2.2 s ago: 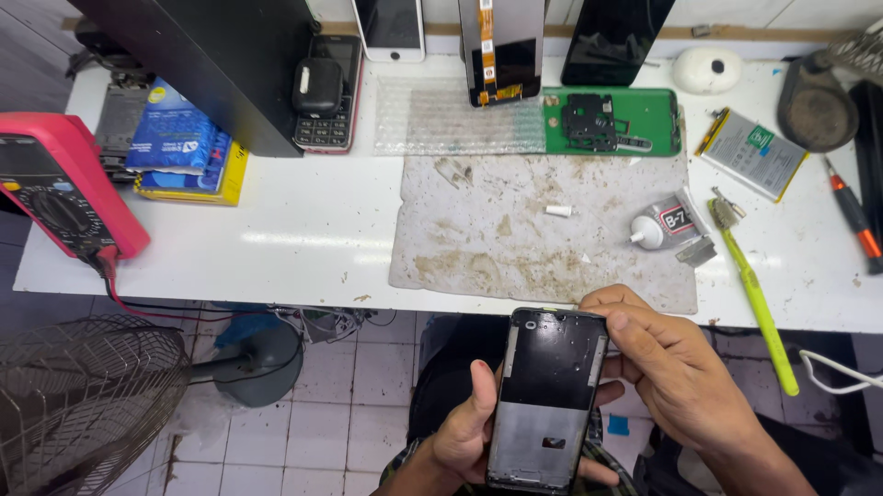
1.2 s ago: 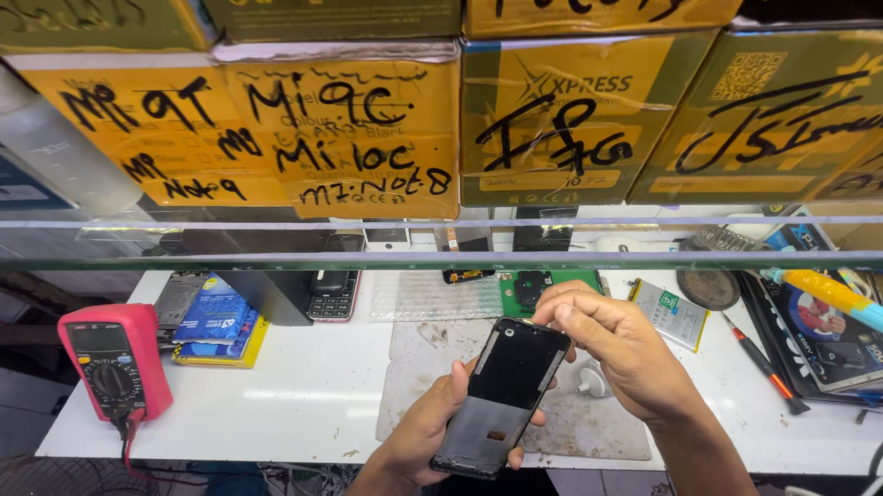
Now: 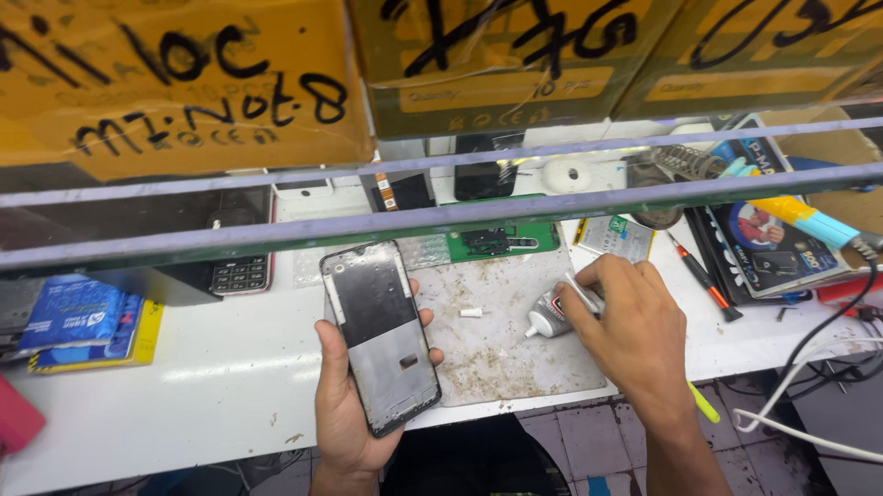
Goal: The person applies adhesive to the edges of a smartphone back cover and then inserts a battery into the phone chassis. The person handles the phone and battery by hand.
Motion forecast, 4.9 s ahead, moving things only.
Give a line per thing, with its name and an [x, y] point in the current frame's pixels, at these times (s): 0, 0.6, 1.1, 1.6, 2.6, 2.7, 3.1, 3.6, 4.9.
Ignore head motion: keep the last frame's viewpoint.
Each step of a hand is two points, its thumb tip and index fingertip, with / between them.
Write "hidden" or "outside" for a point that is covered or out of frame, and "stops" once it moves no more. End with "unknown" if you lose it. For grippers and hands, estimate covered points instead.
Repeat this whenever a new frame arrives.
black and silver phone chassis: [381, 338] [384, 332] [385, 355] [413, 363] [400, 379] [400, 379] [399, 380] [397, 376] [413, 392]
B-7000 glue tube: [555, 311] [507, 321] [454, 344] [458, 382] [458, 397] [458, 397] [459, 398] [455, 397] [461, 436]
small white glue cap: [472, 313] [472, 313] [472, 313] [472, 313] [491, 325] [491, 325] [491, 326] [494, 333] hidden
left hand: [319, 326]/[378, 280] [317, 328]/[384, 279] [319, 360]/[399, 303] [343, 348]/[433, 321] [325, 356]/[422, 328] [326, 357]/[421, 328] [326, 359]/[420, 330] [325, 357]/[415, 326] [343, 359]/[437, 349]
right hand: [559, 292]/[584, 288] [501, 349]/[504, 305] [474, 338]/[462, 296] [489, 334]/[478, 300] [500, 327]/[489, 312] [500, 327]/[489, 312] [499, 328]/[488, 315] [499, 336]/[493, 323] [469, 367]/[501, 391]

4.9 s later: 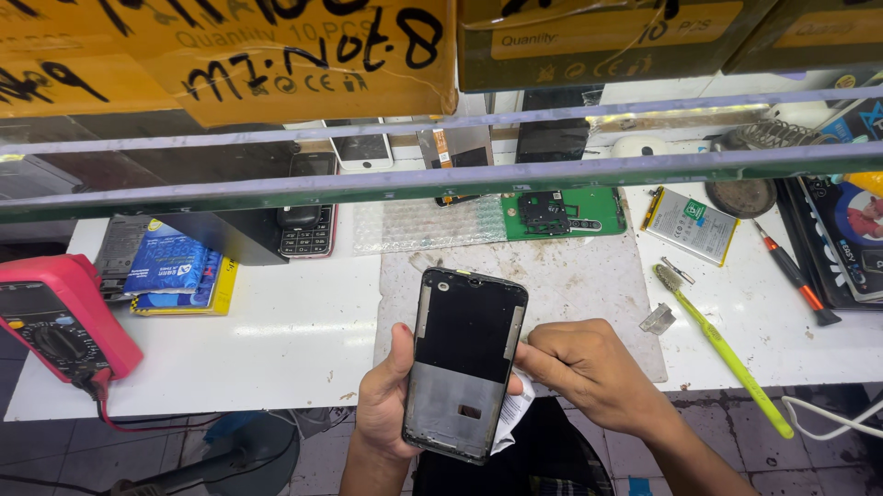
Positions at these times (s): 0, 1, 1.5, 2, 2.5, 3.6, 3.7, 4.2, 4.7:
black and silver phone chassis: [464, 365] [364, 293] [389, 319] [406, 316] [407, 314] [409, 310] [412, 310] [404, 317] [414, 319]
B-7000 glue tube: [510, 413] outside hidden hidden hidden hidden hidden hidden hidden
replacement phone screen with flex cable: [457, 154] [457, 154] [457, 154] [457, 154] [457, 154] [569, 273] [574, 316] [669, 339] [714, 410]
left hand: [397, 326]/[490, 325] [358, 240]/[400, 272] [328, 300]/[386, 259] [343, 297]/[409, 261] [344, 296]/[412, 259] [346, 294]/[418, 261] [348, 294]/[419, 260] [342, 306]/[410, 261] [352, 312]/[422, 268]
right hand: [521, 347]/[552, 375] outside outside outside [580, 340]/[585, 308] [615, 269]/[552, 234] [634, 296]/[557, 256] [748, 358]/[641, 277] [752, 468]/[644, 323]

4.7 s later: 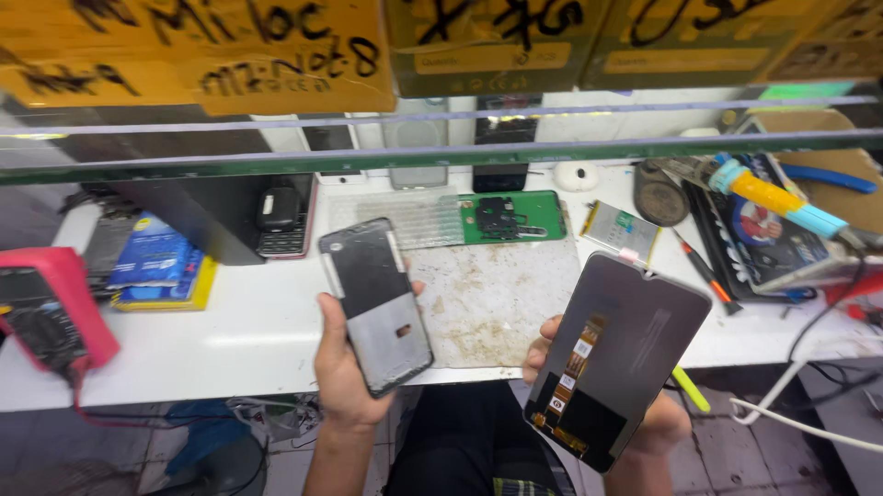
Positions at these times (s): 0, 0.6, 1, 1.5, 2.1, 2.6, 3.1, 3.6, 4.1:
black and silver phone chassis: [377, 306] [438, 310] [450, 309] [466, 308] [476, 326] [477, 330] stops
replacement phone screen with flex cable: [617, 361] [542, 346] [531, 347] [525, 338] [506, 314] [497, 327] [497, 329] [493, 334] [490, 334]
left hand: [321, 297]/[385, 262] [414, 325]/[417, 257] [426, 326]/[419, 255] [444, 320]/[431, 253] [467, 350]/[455, 268] [471, 357]/[458, 272] [478, 370]/[474, 280] stops
right hand: [648, 409]/[574, 306] [546, 401]/[571, 295] [542, 394]/[568, 268] [537, 383]/[578, 257] [514, 365]/[532, 276] [505, 375]/[510, 293] [507, 380]/[511, 299] [501, 385]/[510, 302] [496, 388]/[509, 300]

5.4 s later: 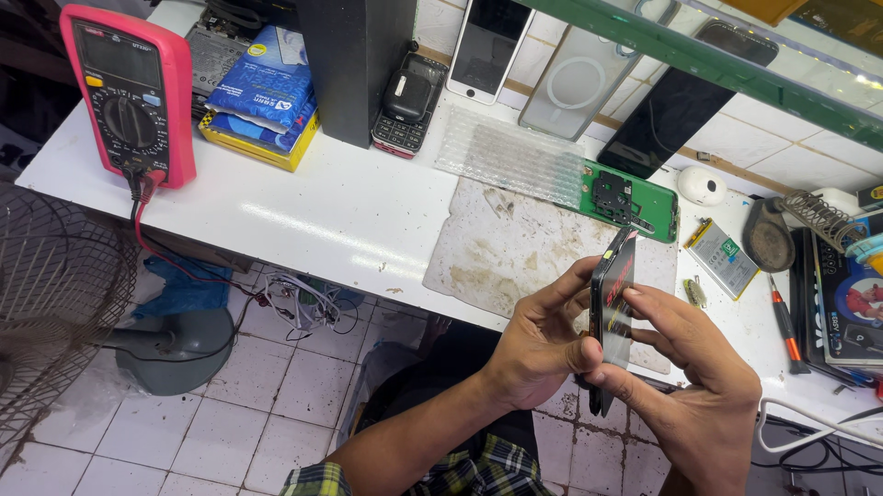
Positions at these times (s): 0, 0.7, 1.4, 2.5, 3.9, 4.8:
black and silver phone chassis: [599, 320] [599, 322] [582, 318] [587, 314] [540, 345] [532, 344]
replacement phone screen with flex cable: [617, 320] [617, 322] [598, 316] [591, 311] [523, 340] [521, 344]
left hand: [591, 353]/[606, 265] [594, 352]/[609, 270] [567, 324]/[588, 252] [589, 350]/[575, 241] [525, 324]/[554, 276] [534, 320]/[557, 277]
right hand: [592, 366]/[632, 290] [589, 368]/[632, 293] [584, 367]/[623, 289] [614, 405]/[627, 352] [547, 430]/[588, 389] [539, 405]/[555, 388]

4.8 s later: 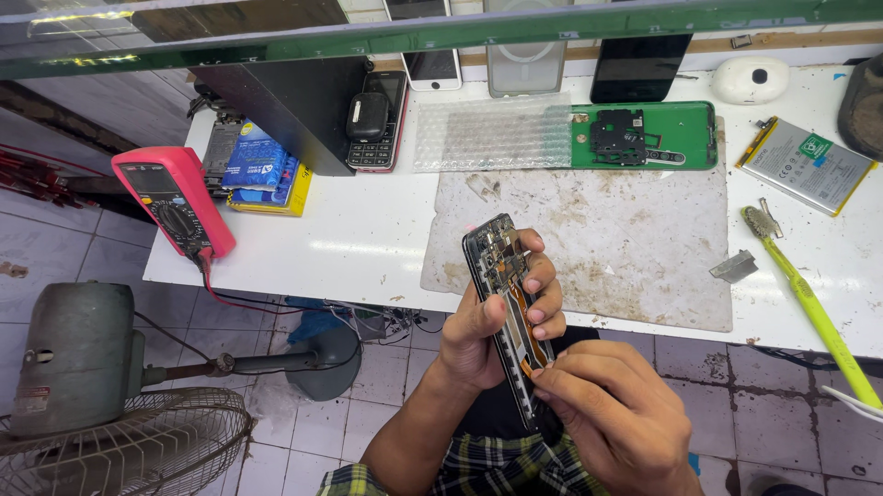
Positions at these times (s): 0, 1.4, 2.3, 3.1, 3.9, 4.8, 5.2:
black and silver phone chassis: [509, 324] [499, 313] [569, 285] [597, 317] [597, 382] [599, 387] [576, 388]
replacement phone screen with flex cable: [493, 327] [486, 316] [570, 282] [599, 317] [597, 385] [599, 391] [576, 391]
left hand: [487, 302]/[535, 245] [486, 290]/[521, 236] [542, 291]/[542, 217] [576, 348]/[560, 244] [591, 345]/[596, 315] [597, 364]/[598, 327] [597, 359]/[603, 328]
right hand: [535, 385]/[544, 366] [584, 417]/[631, 386] [621, 379]/[628, 340] [670, 366]/[671, 315] [661, 336]/[663, 316] [648, 344]/[644, 330] [651, 334]/[647, 308]

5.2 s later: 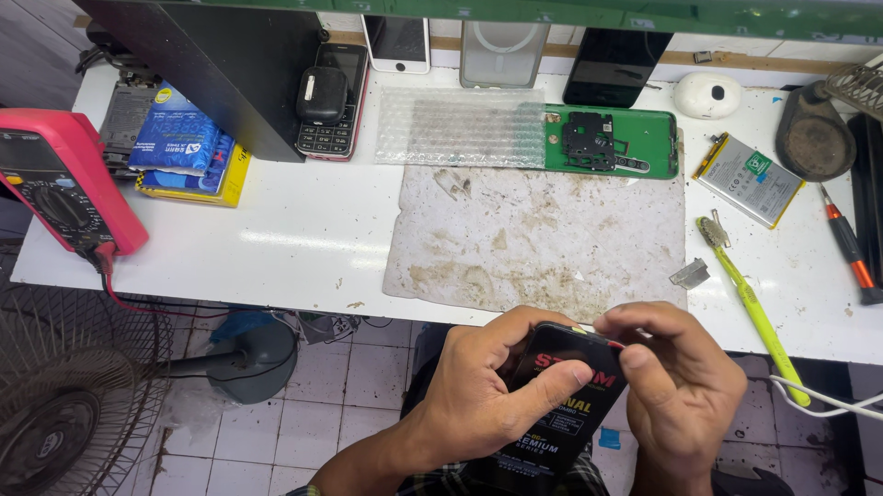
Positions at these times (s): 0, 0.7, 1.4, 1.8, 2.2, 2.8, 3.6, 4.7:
black and silver phone chassis: [555, 402] [562, 396] [564, 393] [562, 388] [562, 387] [564, 390] [564, 401] [579, 405]
replacement phone screen with flex cable: [555, 405] [562, 405] [564, 399] [562, 394] [562, 393] [564, 396] [564, 409] [578, 411]
left hand: [581, 375]/[583, 341] [581, 370]/[577, 337] [581, 368]/[579, 331] [587, 378]/[584, 333] [584, 382]/[581, 335] [582, 392]/[575, 345] [563, 365]/[573, 354] [574, 413]/[572, 381]
right hand: [626, 345]/[620, 319] [602, 352]/[617, 363] [608, 344]/[649, 315] [604, 352]/[608, 333] [597, 360]/[604, 338] [604, 377]/[598, 348] [600, 382]/[599, 362] [610, 406]/[601, 387]

